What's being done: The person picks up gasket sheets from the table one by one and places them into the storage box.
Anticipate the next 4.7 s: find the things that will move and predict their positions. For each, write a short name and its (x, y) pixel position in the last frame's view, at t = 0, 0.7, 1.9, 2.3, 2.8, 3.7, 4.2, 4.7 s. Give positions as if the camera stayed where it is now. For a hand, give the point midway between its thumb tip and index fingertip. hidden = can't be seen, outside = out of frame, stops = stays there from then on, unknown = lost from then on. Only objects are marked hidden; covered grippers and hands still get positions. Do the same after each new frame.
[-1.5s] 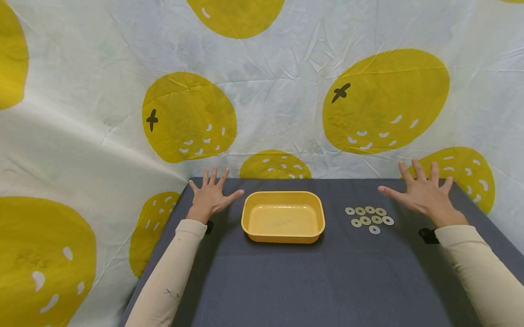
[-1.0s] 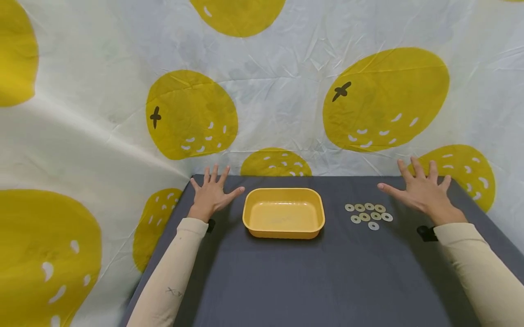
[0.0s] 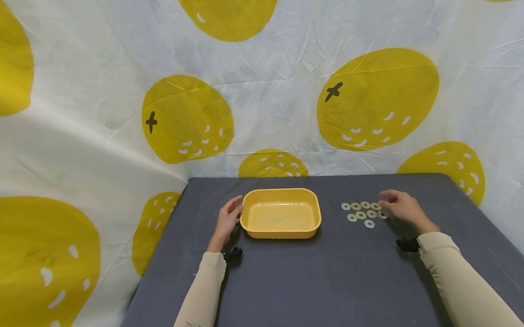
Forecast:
metal ring gasket: (376, 206) (376, 206) (374, 204) (375, 203) (375, 199) (357, 193) (341, 192) (328, 194)
right hand: (386, 198) (384, 205) (382, 206) (380, 203) (379, 199) (362, 195) (347, 194) (334, 195)

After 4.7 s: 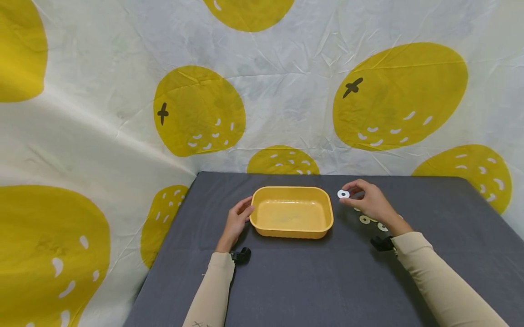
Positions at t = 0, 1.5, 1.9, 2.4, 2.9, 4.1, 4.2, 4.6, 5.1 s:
metal ring gasket: (343, 194) (293, 191) (281, 194) (272, 193) (266, 195) (268, 202) (268, 202) (269, 210) (270, 210)
right hand: (349, 196) (296, 194) (284, 195) (275, 194) (269, 197) (271, 203) (271, 203) (273, 203) (274, 199)

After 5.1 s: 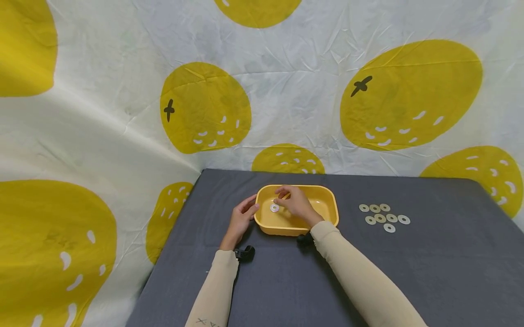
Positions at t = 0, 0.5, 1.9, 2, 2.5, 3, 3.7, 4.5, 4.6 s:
right hand: (279, 198) (291, 195) (370, 198) (373, 200) (373, 207) (370, 210) stops

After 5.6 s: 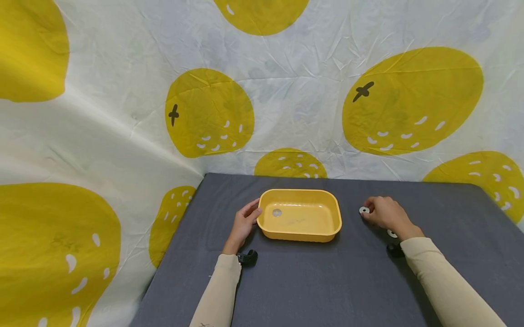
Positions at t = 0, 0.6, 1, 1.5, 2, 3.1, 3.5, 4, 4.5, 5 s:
metal ring gasket: (364, 211) (356, 200) (348, 195) (335, 194) (322, 194) (292, 202) (283, 205) (272, 211) (269, 215) (269, 217)
right hand: (370, 212) (362, 203) (354, 199) (340, 197) (327, 196) (296, 205) (287, 208) (276, 213) (272, 218) (272, 220)

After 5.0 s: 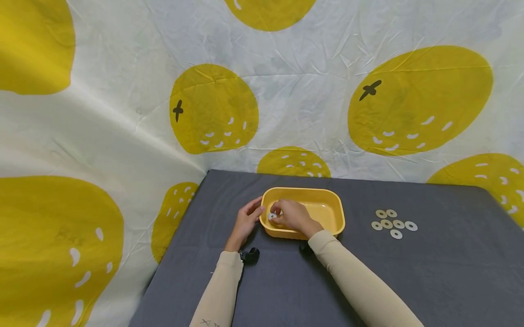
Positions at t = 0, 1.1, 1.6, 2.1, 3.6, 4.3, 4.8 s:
right hand: (276, 218) (279, 215) (307, 206) (350, 204) (388, 217) (390, 217) (385, 212)

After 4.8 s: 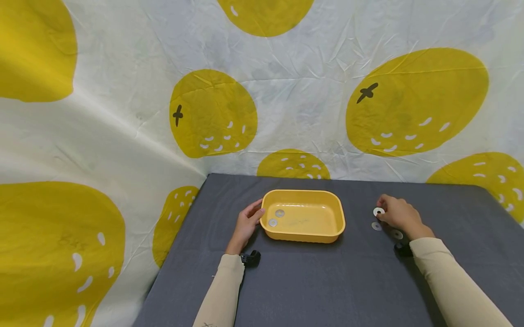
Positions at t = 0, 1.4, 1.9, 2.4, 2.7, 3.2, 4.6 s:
metal ring gasket: (379, 212) (374, 210) (368, 208) (363, 207) (358, 205) (345, 202) (303, 209)
right hand: (385, 212) (377, 212) (372, 209) (367, 207) (362, 206) (349, 204) (306, 211)

